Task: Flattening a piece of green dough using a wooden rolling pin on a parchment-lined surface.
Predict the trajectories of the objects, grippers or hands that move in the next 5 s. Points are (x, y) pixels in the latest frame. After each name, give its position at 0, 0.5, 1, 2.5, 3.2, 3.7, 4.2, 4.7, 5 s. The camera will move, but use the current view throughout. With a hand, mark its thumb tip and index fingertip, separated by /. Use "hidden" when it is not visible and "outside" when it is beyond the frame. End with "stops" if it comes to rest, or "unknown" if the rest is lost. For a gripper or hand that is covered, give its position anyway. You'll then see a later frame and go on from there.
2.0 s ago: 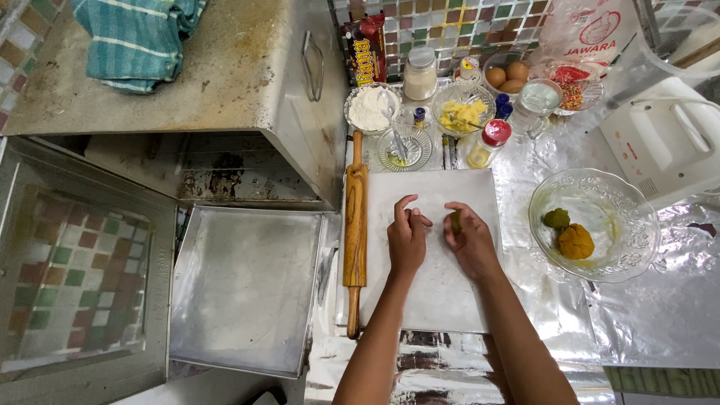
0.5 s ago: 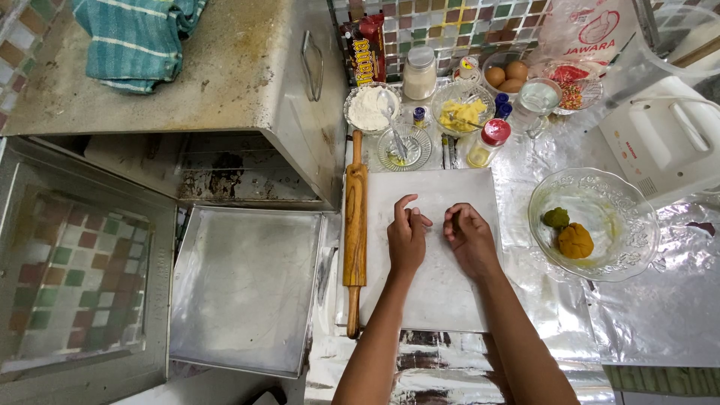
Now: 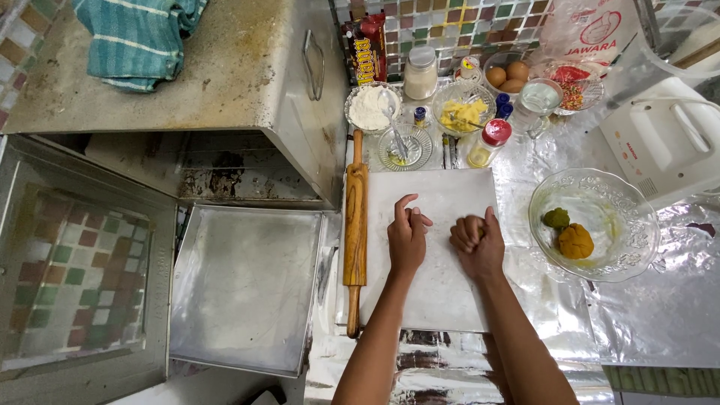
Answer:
right hand: (495, 206)/(481, 242) (453, 212)/(448, 206) (488, 206)/(481, 242) (451, 218)/(451, 195) (474, 213)/(481, 250) (456, 215)/(445, 213) (489, 209)/(483, 251) (455, 212)/(452, 200) (459, 211)/(458, 216)

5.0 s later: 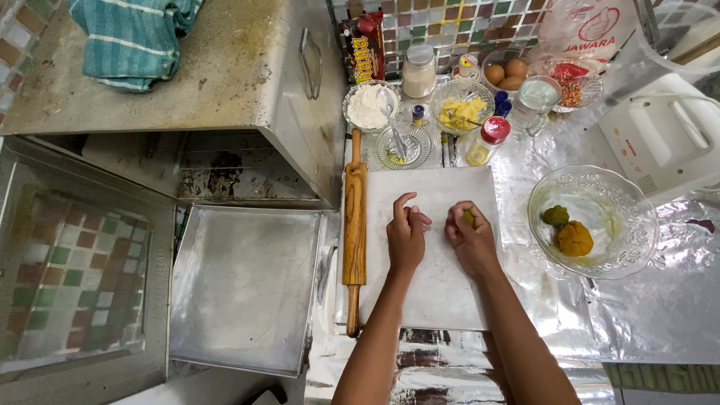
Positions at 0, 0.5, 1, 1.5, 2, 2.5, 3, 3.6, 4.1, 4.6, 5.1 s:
right hand: (458, 209)/(456, 214) (487, 203)/(469, 240) (452, 212)/(451, 209) (495, 208)/(489, 237) (457, 209)/(452, 211) (487, 207)/(488, 239) (448, 216)/(445, 211) (470, 213)/(457, 212) (453, 210)/(450, 209) (479, 211)/(469, 212) (461, 209)/(451, 216)

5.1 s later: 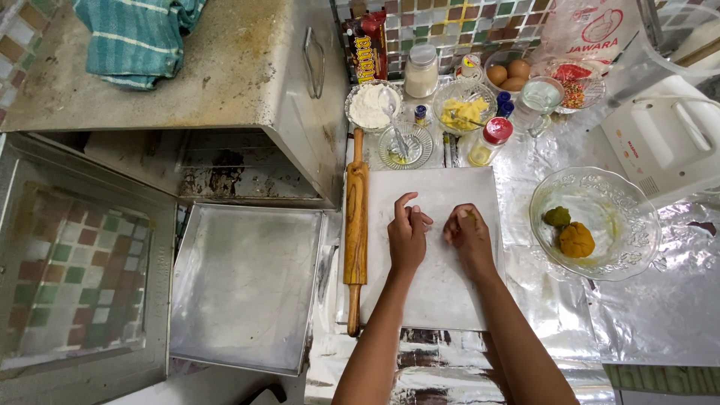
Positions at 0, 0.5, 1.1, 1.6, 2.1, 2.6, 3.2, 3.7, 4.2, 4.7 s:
small piece of green dough: (468, 219) (465, 220) (462, 221) (456, 218) (451, 214) (454, 219) (458, 224) (459, 217) (459, 211) hidden
right hand: (462, 209)/(453, 216) (481, 210)/(482, 247) (452, 212)/(444, 220) (480, 208)/(485, 241) (448, 211)/(440, 204) (478, 208)/(471, 247) (463, 207)/(449, 219) (493, 205)/(487, 242) (472, 204)/(459, 198) (490, 206)/(488, 243)

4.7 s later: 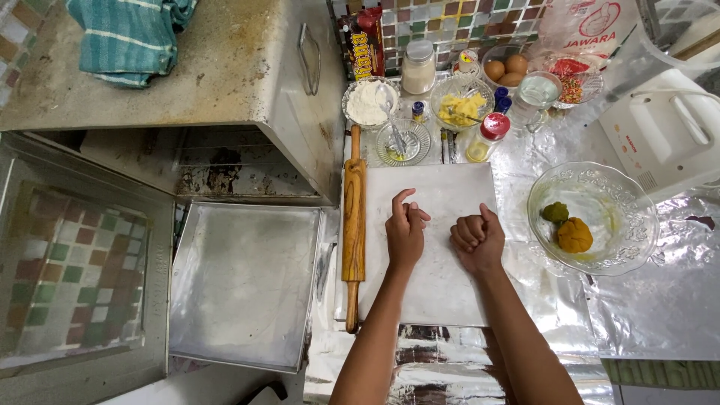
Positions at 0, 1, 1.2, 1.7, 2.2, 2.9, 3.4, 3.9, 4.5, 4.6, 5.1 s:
right hand: (490, 203)/(487, 239) (480, 200)/(471, 237) (479, 205)/(481, 243) (465, 199)/(449, 205) (487, 198)/(484, 233) (451, 206)/(443, 200) (480, 203)/(483, 235) (455, 204)/(447, 207) (477, 200)/(461, 210) (461, 205)/(462, 192) (459, 203)/(451, 206)

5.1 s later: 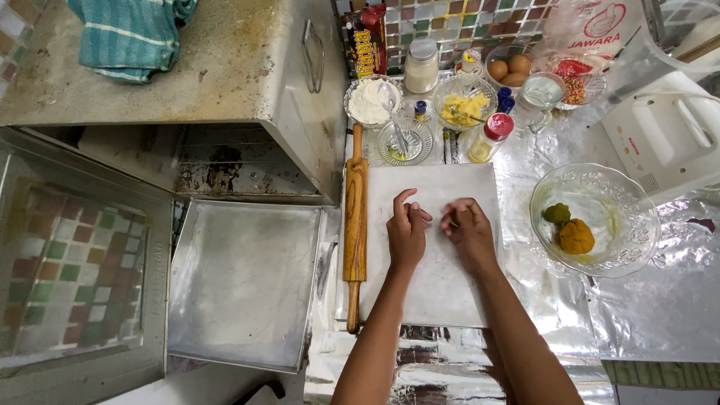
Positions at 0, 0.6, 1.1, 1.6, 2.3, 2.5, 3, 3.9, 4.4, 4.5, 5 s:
small piece of green dough: (454, 218) (460, 216) (462, 218) (461, 213) (463, 212) (464, 212) (466, 212) (459, 216) (461, 212) (461, 211) (464, 206)
left hand: (413, 205)/(417, 192) (414, 205)/(417, 193) (413, 204)/(417, 191) (412, 205)/(417, 192) (412, 205)/(415, 192) (412, 204)/(416, 192) (413, 204)/(418, 192) (413, 205)/(417, 192) (412, 205)/(416, 192) (412, 205)/(415, 192) (449, 209)/(454, 191)
right hand: (461, 203)/(453, 206) (457, 217)/(454, 210) (448, 215)/(445, 222) (466, 213)/(457, 203) (501, 206)/(477, 248) (502, 205)/(477, 246) (457, 208)/(451, 206) (466, 204)/(458, 204) (506, 211)/(499, 243) (500, 207)/(488, 230) (473, 200)/(458, 189)

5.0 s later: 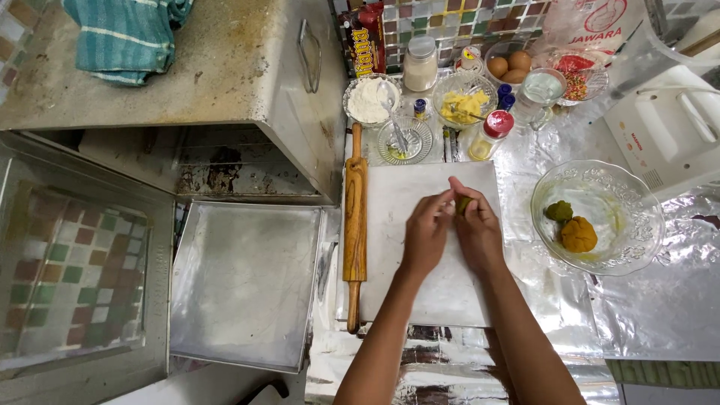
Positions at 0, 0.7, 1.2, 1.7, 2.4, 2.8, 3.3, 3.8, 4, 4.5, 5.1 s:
small piece of green dough: (464, 205) (446, 206) (430, 219) (425, 221) (430, 229) (420, 227) stops
wooden rolling pin: (356, 220) (356, 220) (356, 220) (355, 220) (351, 208) (433, 212) (439, 222) (439, 215) (438, 214) (437, 231) (436, 210)
left hand: (449, 208)/(454, 190) (442, 210)/(440, 192) (431, 222)/(417, 208) (373, 249)/(334, 215) (358, 252)/(329, 223) (386, 245)/(385, 205) (395, 245)/(405, 210) (419, 201)/(408, 171) (416, 199)/(403, 171) (417, 240)/(405, 207) (412, 196)/(399, 170)
right hand: (473, 198)/(458, 188) (450, 210)/(447, 197) (439, 219)/(437, 215) (433, 214)/(430, 212) (435, 221)/(430, 218) (448, 251)/(445, 250) (467, 199)/(468, 199) (468, 184)/(471, 174) (467, 182)/(466, 168) (467, 223)/(465, 195) (463, 183)/(460, 156)

